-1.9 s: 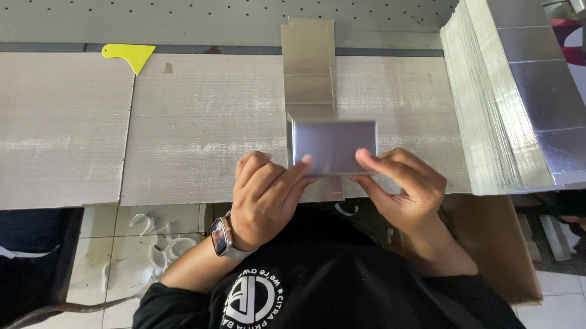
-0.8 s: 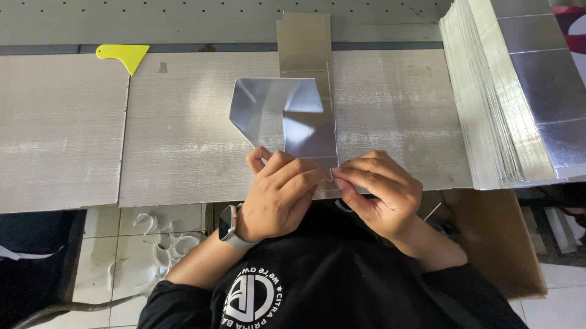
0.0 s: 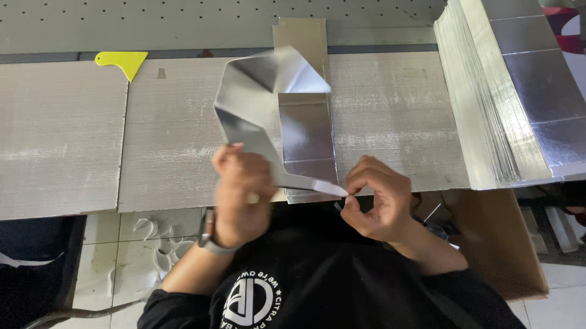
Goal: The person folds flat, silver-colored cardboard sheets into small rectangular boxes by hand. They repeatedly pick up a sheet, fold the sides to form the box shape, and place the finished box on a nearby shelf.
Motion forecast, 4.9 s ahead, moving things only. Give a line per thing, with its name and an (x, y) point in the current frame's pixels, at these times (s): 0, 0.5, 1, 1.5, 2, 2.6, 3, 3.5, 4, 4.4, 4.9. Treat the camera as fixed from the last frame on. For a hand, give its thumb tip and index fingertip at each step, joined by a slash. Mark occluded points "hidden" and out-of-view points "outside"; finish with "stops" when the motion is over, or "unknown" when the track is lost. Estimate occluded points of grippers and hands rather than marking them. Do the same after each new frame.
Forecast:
silver cardboard sheet: (252, 119) (293, 159) (328, 190) (324, 195) (322, 194) (324, 188) (321, 188) (330, 220) (321, 220) (331, 162) (325, 201)
left hand: (271, 184)/(277, 190) (263, 256)/(185, 173) (312, 253)/(295, 155) (316, 256)/(308, 168) (317, 253)/(308, 163) (324, 248)/(304, 154) (284, 202)/(294, 145) (313, 194)/(317, 191) (307, 196)/(305, 191) (290, 215)/(274, 122) (193, 166)/(201, 123)
right hand: (342, 190)/(347, 198) (380, 183)/(400, 122) (353, 266)/(344, 185) (340, 258)/(327, 190) (336, 252)/(325, 185) (328, 235)/(324, 174) (353, 209)/(358, 183) (332, 204)/(337, 193) (374, 244)/(337, 173) (359, 199)/(387, 138) (337, 180)/(355, 179)

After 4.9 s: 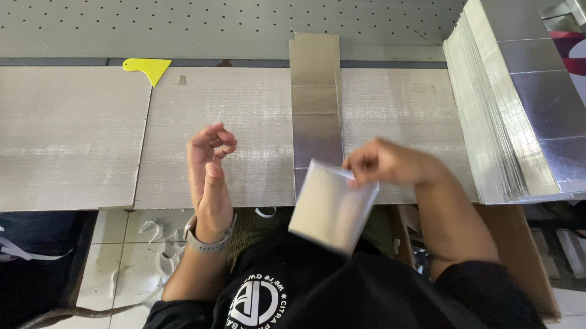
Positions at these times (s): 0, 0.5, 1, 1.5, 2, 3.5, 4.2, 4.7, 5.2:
silver cardboard sheet: (317, 115) (317, 115) (317, 117) (316, 123) (314, 130) (333, 131) (333, 129) (387, 193) hidden
left hand: (211, 164)/(220, 126) (312, 214)/(309, 173) (313, 200)/(309, 190) (322, 211)/(308, 191) (308, 184)/(295, 178) (317, 180)/(310, 158) (319, 173)/(310, 145) (332, 202)/(315, 134) (358, 267)/(362, 249)
right hand: (346, 187)/(363, 186) (328, 170)/(325, 149) (328, 204)/(334, 198) (334, 202)/(336, 171) (325, 193)/(355, 158) (365, 167)/(417, 153) (350, 168)/(367, 141) (378, 168)/(404, 139) (413, 195)/(416, 220)

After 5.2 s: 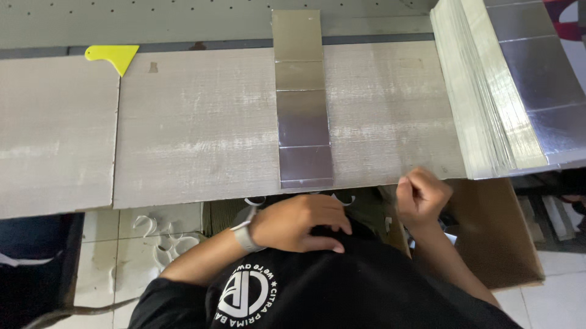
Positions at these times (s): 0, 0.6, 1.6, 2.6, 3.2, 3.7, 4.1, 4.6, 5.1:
silver cardboard sheet: (301, 101) (301, 101) (299, 97) (305, 133) (316, 156) (319, 98) (323, 106) (328, 137) (230, 97)
left hand: (347, 253)/(351, 234) (305, 210)/(306, 159) (303, 171)/(301, 164) (304, 201)/(293, 188) (303, 200)/(290, 196) (296, 169)/(244, 123) (304, 152)/(295, 125) (294, 256)/(294, 176) (296, 178)/(304, 172)
right hand: (402, 175)/(405, 200) (352, 163)/(357, 150) (313, 174)/(323, 168) (324, 215)/(323, 152) (329, 194)/(336, 183) (352, 161)/(383, 147) (335, 151)/(356, 112) (386, 110)/(389, 95) (348, 173)/(349, 173)

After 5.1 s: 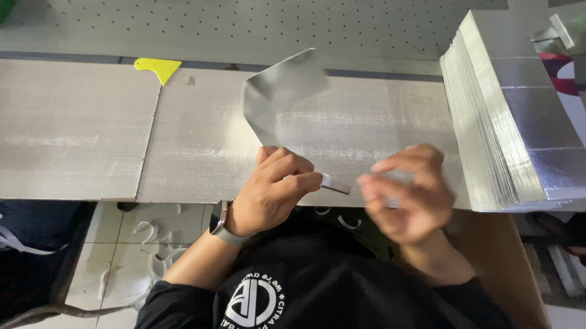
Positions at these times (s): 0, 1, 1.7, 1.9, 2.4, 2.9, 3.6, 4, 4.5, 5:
silver cardboard sheet: (266, 110) (244, 110) (285, 170) (321, 192) (328, 199) (330, 197) (328, 192) stops
left hand: (317, 185)/(323, 181) (338, 192)/(344, 191) (273, 242)/(200, 153) (269, 255)/(248, 130) (319, 264)/(313, 156) (318, 258)/(316, 162) (320, 256)/(317, 157) (323, 254)/(319, 156) (329, 252)/(317, 152) (333, 251)/(315, 155)
right hand: (363, 186)/(364, 186) (353, 185)/(357, 191) (357, 202)/(378, 170) (373, 222)/(379, 162) (333, 261)/(337, 193) (325, 256)/(330, 189) (323, 249)/(329, 183) (323, 248)/(329, 181) (319, 242)/(327, 178) (318, 240)/(326, 180)

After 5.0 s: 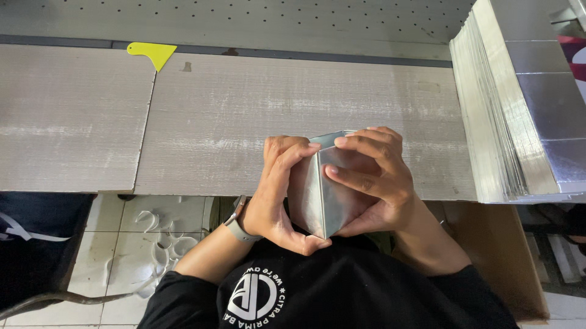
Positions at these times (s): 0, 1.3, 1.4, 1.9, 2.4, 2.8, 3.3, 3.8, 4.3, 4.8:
silver cardboard sheet: (330, 184) (349, 223) (351, 224) (345, 214) hidden hidden hidden hidden hidden hidden
bundle of silver cardboard sheets: (541, 101) (541, 101) (541, 101) (541, 101) (541, 101) (541, 101) (542, 103) (541, 119) (537, 131) (445, 140)
left hand: (333, 246)/(316, 147) (328, 197)/(330, 195) (329, 199)/(330, 198) (286, 163)/(279, 125) (306, 183)/(309, 166) (348, 194)/(348, 169) (349, 194)/(344, 176) (350, 194)/(345, 174) (350, 194)/(347, 174) (337, 189)/(318, 142)
right hand: (318, 235)/(327, 173) (367, 204)/(371, 195) (376, 206)/(378, 197) (360, 201)/(378, 173) (346, 132)/(333, 72) (395, 210)/(383, 186) (530, 159)/(552, 172) (530, 200)/outside (564, 201)/(562, 202) unknown

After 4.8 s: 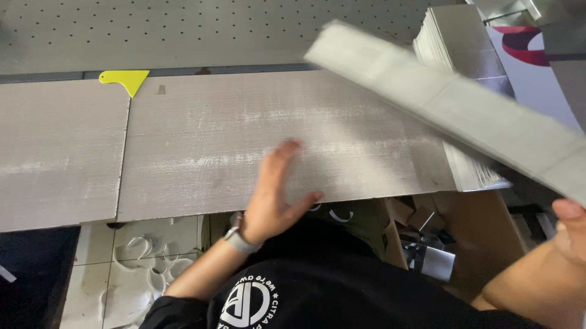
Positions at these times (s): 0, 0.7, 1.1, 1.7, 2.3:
bundle of silver cardboard sheets: (419, 135) (314, 155) (313, 150) (310, 150) (286, 141)
left hand: (320, 193)/(296, 149) (230, 181)/(200, 144) (232, 172)/(191, 121) (232, 170)/(216, 148) (213, 144)/(161, 110)

